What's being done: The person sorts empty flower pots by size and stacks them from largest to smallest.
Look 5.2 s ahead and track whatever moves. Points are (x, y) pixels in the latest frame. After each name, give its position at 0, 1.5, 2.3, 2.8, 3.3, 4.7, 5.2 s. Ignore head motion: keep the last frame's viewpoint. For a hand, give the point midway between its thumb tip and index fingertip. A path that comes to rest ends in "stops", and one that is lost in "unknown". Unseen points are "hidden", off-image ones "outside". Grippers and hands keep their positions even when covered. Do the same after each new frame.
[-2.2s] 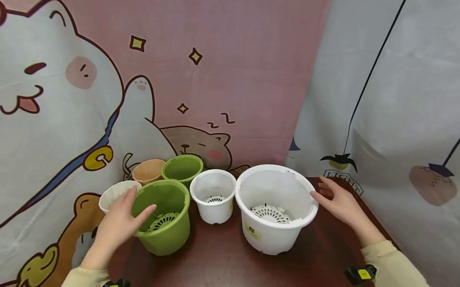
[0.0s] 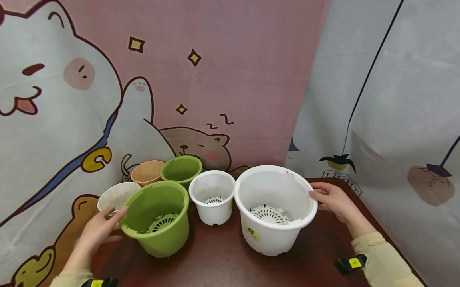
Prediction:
large green flower pot: (157, 219) (156, 219) (154, 220) (151, 213) (144, 201) (173, 166) (194, 158)
left hand: (122, 209) (129, 215) (125, 220) (120, 215) (110, 204) (140, 168) (161, 158)

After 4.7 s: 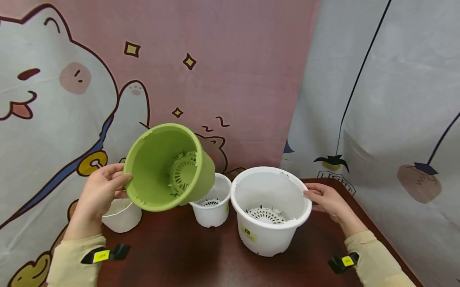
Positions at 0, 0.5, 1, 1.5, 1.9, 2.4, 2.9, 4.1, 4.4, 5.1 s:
large green flower pot: (169, 167) (190, 160) (213, 156) (232, 155) (247, 159) (260, 169) (266, 178) (271, 190) stops
left hand: (137, 171) (158, 160) (182, 156) (202, 153) (216, 155) (230, 162) (237, 168) (244, 179) (244, 181) (245, 184)

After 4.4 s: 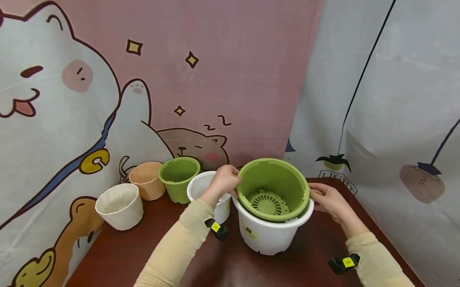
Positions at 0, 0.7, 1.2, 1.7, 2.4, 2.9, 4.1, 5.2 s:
left hand: (246, 180) (247, 183) (248, 180) (246, 180) (246, 174) (240, 175) (219, 179) (194, 181)

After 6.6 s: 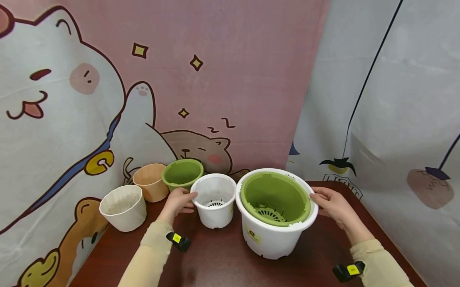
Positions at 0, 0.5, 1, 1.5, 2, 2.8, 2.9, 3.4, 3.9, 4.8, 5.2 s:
small white flower pot with slotted base: (214, 201) (214, 201) (214, 201) (213, 202) (210, 196) (202, 175) (201, 173) (202, 158) (209, 152) (237, 148) (254, 155)
left hand: (198, 194) (201, 195) (201, 196) (199, 196) (193, 192) (181, 176) (180, 174) (180, 160) (187, 153) (213, 144) (229, 148)

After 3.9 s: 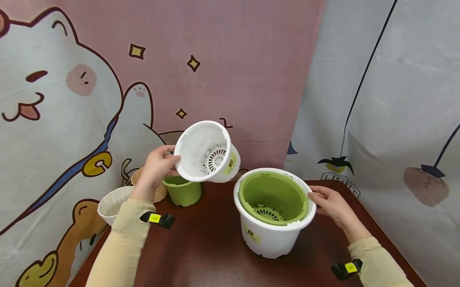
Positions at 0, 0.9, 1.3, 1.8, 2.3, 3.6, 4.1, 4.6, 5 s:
small white flower pot with slotted base: (207, 152) (234, 148) (251, 155) (265, 170) (270, 180) (274, 191) (275, 194) stops
left hand: (185, 153) (211, 145) (227, 148) (243, 159) (249, 166) (255, 180) (255, 182) (253, 177) (250, 173)

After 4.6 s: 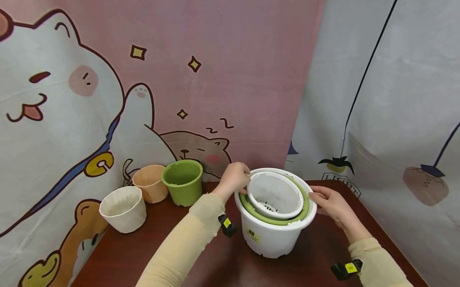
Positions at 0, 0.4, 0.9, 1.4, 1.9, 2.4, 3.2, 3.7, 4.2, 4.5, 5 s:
left hand: (254, 177) (251, 173) (244, 173) (238, 177) (229, 183) (218, 187) (204, 183) (199, 180) (197, 182) (196, 184) (195, 185)

